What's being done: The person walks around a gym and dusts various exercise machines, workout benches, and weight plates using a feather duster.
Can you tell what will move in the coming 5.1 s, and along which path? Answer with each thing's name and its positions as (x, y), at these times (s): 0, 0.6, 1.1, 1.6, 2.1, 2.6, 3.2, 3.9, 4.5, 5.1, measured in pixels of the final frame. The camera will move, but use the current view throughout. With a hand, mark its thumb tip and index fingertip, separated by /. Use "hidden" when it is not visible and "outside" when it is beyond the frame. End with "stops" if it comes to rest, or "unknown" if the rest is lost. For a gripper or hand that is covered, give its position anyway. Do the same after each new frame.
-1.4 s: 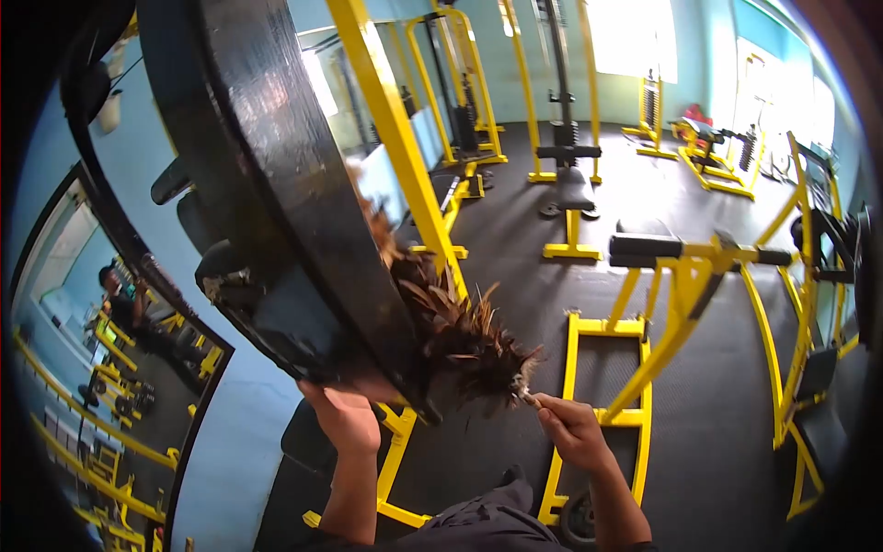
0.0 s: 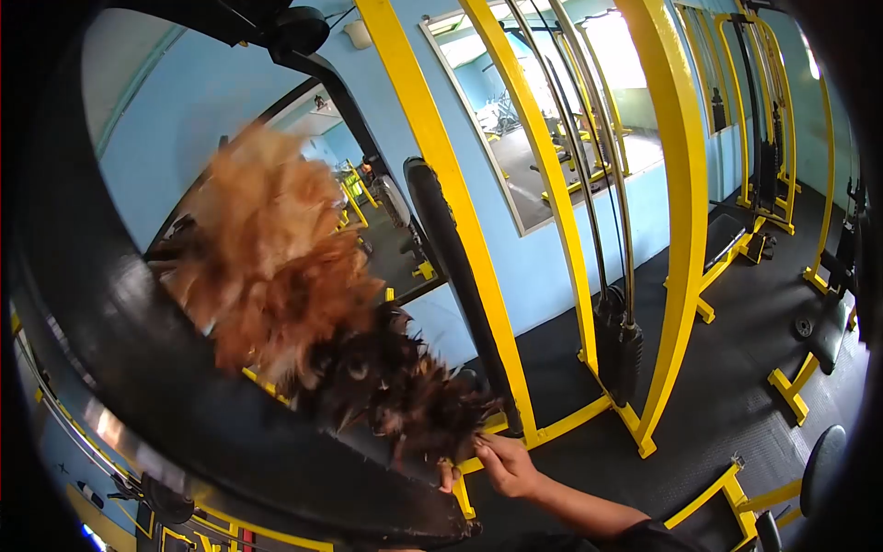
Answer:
brown feather duster: (328, 324) (500, 203) (448, 188) (436, 253) (436, 241) (518, 298) (675, 423) (751, 371) (755, 284) (717, 231)
black padded swing arm of chest fly machine: (207, 421) (335, 432) hidden hidden hidden hidden hidden hidden hidden hidden
left hand: (404, 468)/(425, 454) (396, 460)/(415, 438) (473, 337)/(454, 338) (469, 298)/(431, 307) (470, 301)/(433, 307) (468, 283)/(435, 287) (464, 285)/(435, 287) (666, 382)/(660, 387) (707, 341)/(703, 345) (714, 258)/(710, 261)
right hand: (481, 442)/(471, 428) (539, 318)/(528, 318) (484, 246)/(476, 247) (453, 295)/(449, 298) (457, 282)/(453, 288) (565, 349)/(560, 353) (708, 432)/(711, 434) (761, 408)/(761, 416) (787, 318)/(787, 325) (749, 245)/(750, 251)

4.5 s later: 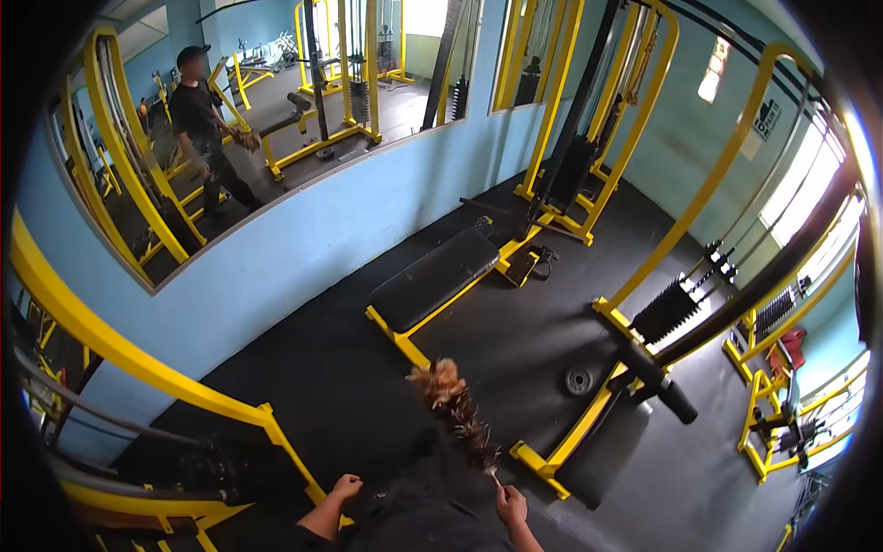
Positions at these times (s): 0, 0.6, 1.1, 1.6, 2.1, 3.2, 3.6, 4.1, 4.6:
brown feather duster: (458, 413) (413, 301) (421, 288) (396, 308) (498, 249) (588, 268) (609, 261) (653, 386) (638, 416)
left hand: (361, 478)/(359, 478) (389, 355)/(385, 354) (425, 332)/(419, 333) (450, 300)/(444, 300) (435, 312)/(427, 311) (460, 310)/(455, 307) (555, 284)/(555, 280) (635, 331)/(636, 332) (645, 375)/(661, 387)
right hand: (500, 489)/(501, 491) (465, 341)/(467, 347) (478, 296)/(477, 300) (458, 320)/(456, 323) (516, 276)/(517, 281) (584, 311)/(582, 319) (605, 315)/(602, 322) (617, 416)/(608, 422) (603, 398)/(593, 398)

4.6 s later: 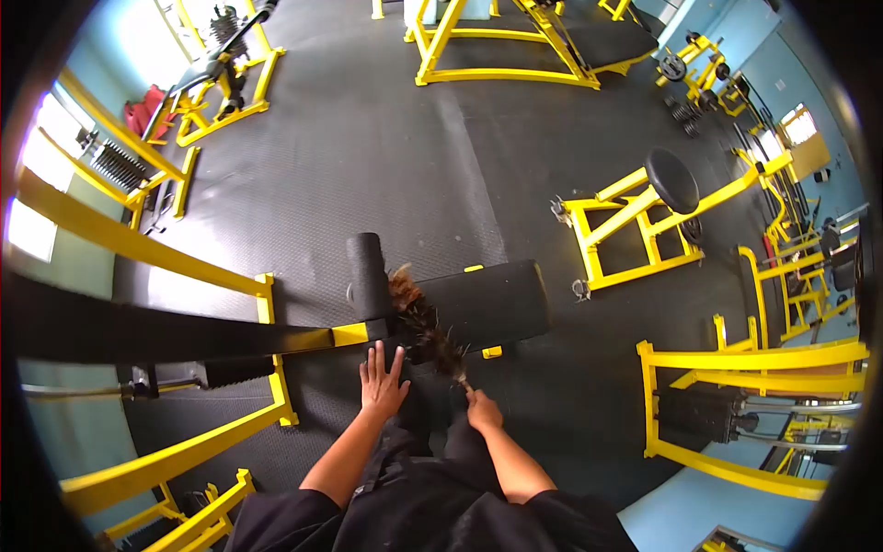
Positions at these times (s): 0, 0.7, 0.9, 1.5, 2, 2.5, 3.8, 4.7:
brown feather duster: (424, 326) (470, 324) (612, 348) (727, 225) (681, 172) (722, 173) (761, 165) (683, 133)
left hand: (408, 384)/(400, 350) (411, 384)/(411, 358) (420, 376)/(403, 349) (611, 298)/(595, 274) (650, 231)/(640, 210) (689, 198)/(684, 175) (695, 176)/(687, 162) (620, 141)/(612, 141)
right hand: (470, 394)/(475, 400) (511, 398)/(512, 402) (589, 387)/(585, 392) (706, 282)/(709, 272) (696, 248)/(697, 235) (724, 236)/(725, 230) (762, 219)/(760, 218) (696, 180)/(694, 185)

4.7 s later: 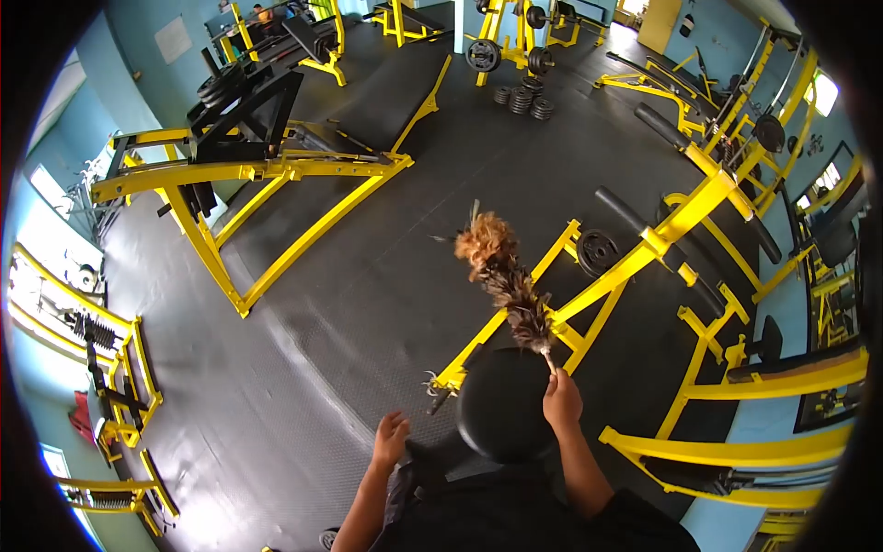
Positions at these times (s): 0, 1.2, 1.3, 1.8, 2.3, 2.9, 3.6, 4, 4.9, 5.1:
brown feather duster: (508, 283) (576, 268) (589, 258) (622, 261) (577, 265) (598, 275) (586, 214) (574, 129) (554, 54) (545, 40)
left hand: (406, 423)/(401, 413) (448, 195)/(454, 194) (454, 191)/(460, 190) (501, 153)/(506, 156) (561, 152)/(564, 156) (566, 189)/(564, 193) (565, 129)/(562, 132) (542, 99)/(535, 104) (522, 54)/(518, 56) (516, 39)/(514, 40)
right hand: (553, 380)/(554, 378) (564, 314)/(570, 314) (563, 308)/(569, 309) (566, 266)/(566, 271) (542, 257)/(540, 257) (566, 255)/(560, 258) (587, 230)/(586, 237) (590, 146)/(590, 157) (557, 65)/(555, 67) (550, 52)/(550, 55)

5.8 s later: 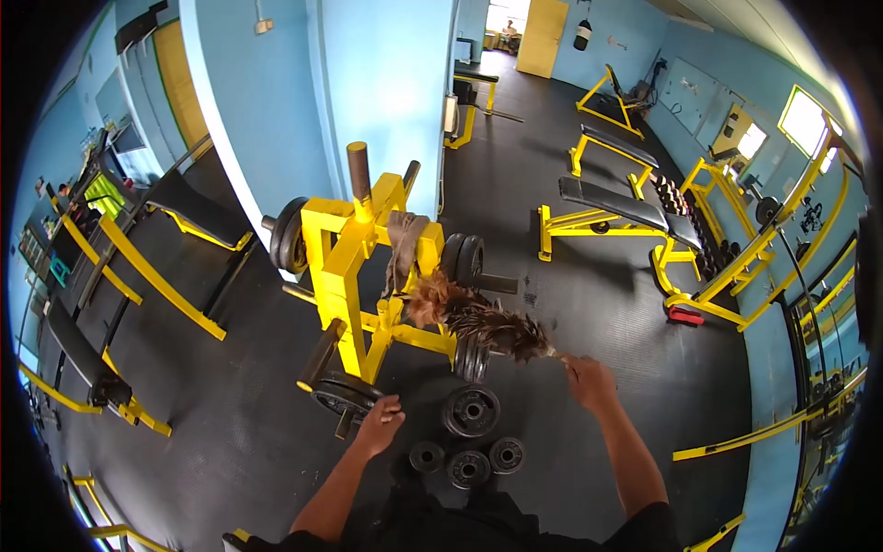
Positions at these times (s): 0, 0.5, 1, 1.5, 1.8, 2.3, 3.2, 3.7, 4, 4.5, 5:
brown feather duster: (480, 319) (527, 254) (494, 351) (483, 288) (464, 344) (488, 287) (502, 348) (506, 332) (493, 398) (502, 372) (512, 317)
left hand: (403, 418)/(396, 401) (479, 261)/(476, 242) (478, 260)/(477, 242) (472, 244)/(464, 237) (477, 259)/(473, 239) stops
right hand: (569, 368)/(565, 357) (585, 304)/(578, 299) (567, 375)/(561, 370) (499, 385)/(490, 377) (466, 429)/(464, 422) (483, 366)/(478, 362) (505, 409)/(500, 406) (492, 371)/(487, 373) (489, 446)/(490, 440) (499, 414)/(493, 417) (541, 364)/(541, 364)

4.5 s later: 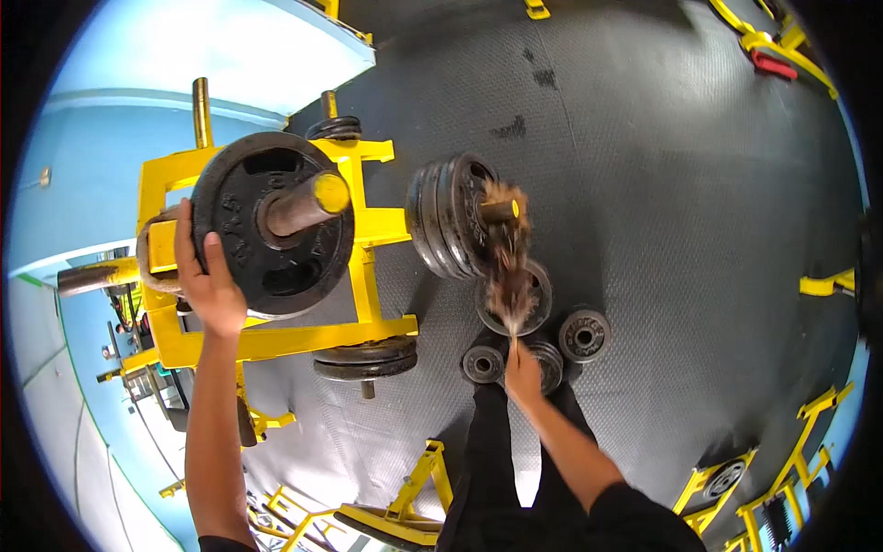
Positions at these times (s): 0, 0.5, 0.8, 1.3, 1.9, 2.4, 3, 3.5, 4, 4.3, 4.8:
brown feather duster: (508, 259) (469, 168) (466, 146) (522, 268) (460, 244) (337, 409) (396, 426) (360, 401) (328, 400) (321, 401) (223, 391)
left hand: (206, 233)/(187, 202) (209, 237)/(187, 205) (209, 236)/(188, 206) (205, 236)/(187, 207) (202, 244)/(179, 213) (352, 460)/(332, 436) (342, 475)/(334, 466) (378, 485)/(375, 479) (358, 485)/(358, 478) (351, 480)/(351, 470) (272, 444)/(274, 432)
right hand: (514, 347)/(511, 347) (561, 248)/(565, 241) (554, 159)/(553, 155) (595, 284)/(594, 280) (569, 330)/(565, 316) (416, 471)/(415, 456) (428, 473)/(442, 471) (380, 415)/(387, 412) (337, 423)/(325, 407) (350, 445)/(335, 426) (263, 430)/(259, 417)

